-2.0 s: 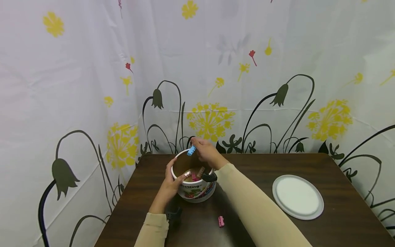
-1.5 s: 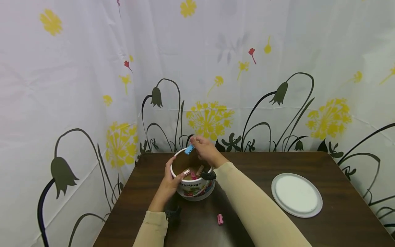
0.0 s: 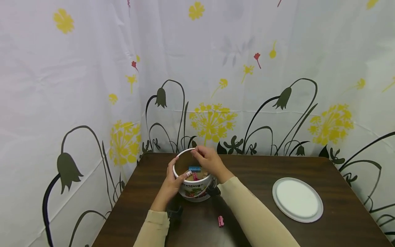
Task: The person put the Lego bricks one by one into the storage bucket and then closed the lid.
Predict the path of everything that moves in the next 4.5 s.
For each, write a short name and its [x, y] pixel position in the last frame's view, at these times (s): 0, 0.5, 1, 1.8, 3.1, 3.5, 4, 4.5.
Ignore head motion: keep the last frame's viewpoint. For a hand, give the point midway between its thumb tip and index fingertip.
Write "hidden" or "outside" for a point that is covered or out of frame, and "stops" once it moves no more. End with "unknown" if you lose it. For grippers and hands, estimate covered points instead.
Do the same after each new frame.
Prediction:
yellow Lego brick: [243, 217] [243, 217] [243, 217] hidden [241, 198] [241, 196] [215, 170] [194, 146]
right hand: [186, 155] [202, 166] [223, 186] [226, 210] [232, 192] [231, 190] [208, 163] [188, 141]

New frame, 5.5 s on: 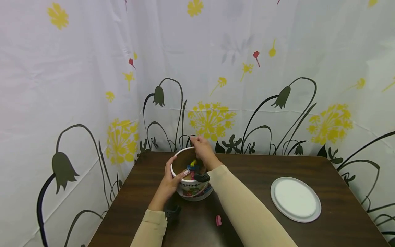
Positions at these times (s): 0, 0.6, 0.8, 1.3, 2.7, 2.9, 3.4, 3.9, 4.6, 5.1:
pink Lego brick: [218, 220] [218, 220] [218, 220] [218, 220] [218, 220] [218, 220] [219, 216] [220, 212] [205, 141] hidden
right hand: [184, 140] [185, 141] [188, 140] [196, 158] [206, 224] [208, 225] [209, 215] [210, 210] [195, 139] [183, 143]

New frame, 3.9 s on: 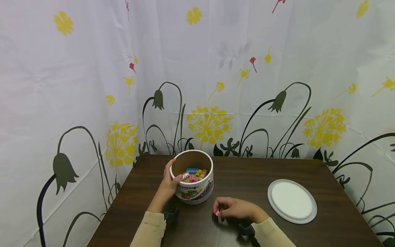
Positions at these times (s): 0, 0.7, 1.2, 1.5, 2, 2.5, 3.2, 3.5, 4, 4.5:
pink Lego brick: [218, 213] [203, 143] hidden hidden hidden hidden hidden hidden hidden hidden
round white bucket lid: [292, 201] [292, 201] [292, 201] [292, 201] [292, 201] [292, 201] [292, 201] [292, 201] [287, 201] [277, 177]
left hand: [172, 166] [173, 166] [173, 166] [173, 166] [172, 167] [173, 166] [204, 172] [252, 192] [263, 197] [250, 176]
right hand: [208, 212] [193, 141] [182, 146] [181, 145] [190, 141] [193, 162] [266, 186] [312, 189] [298, 197] [290, 180]

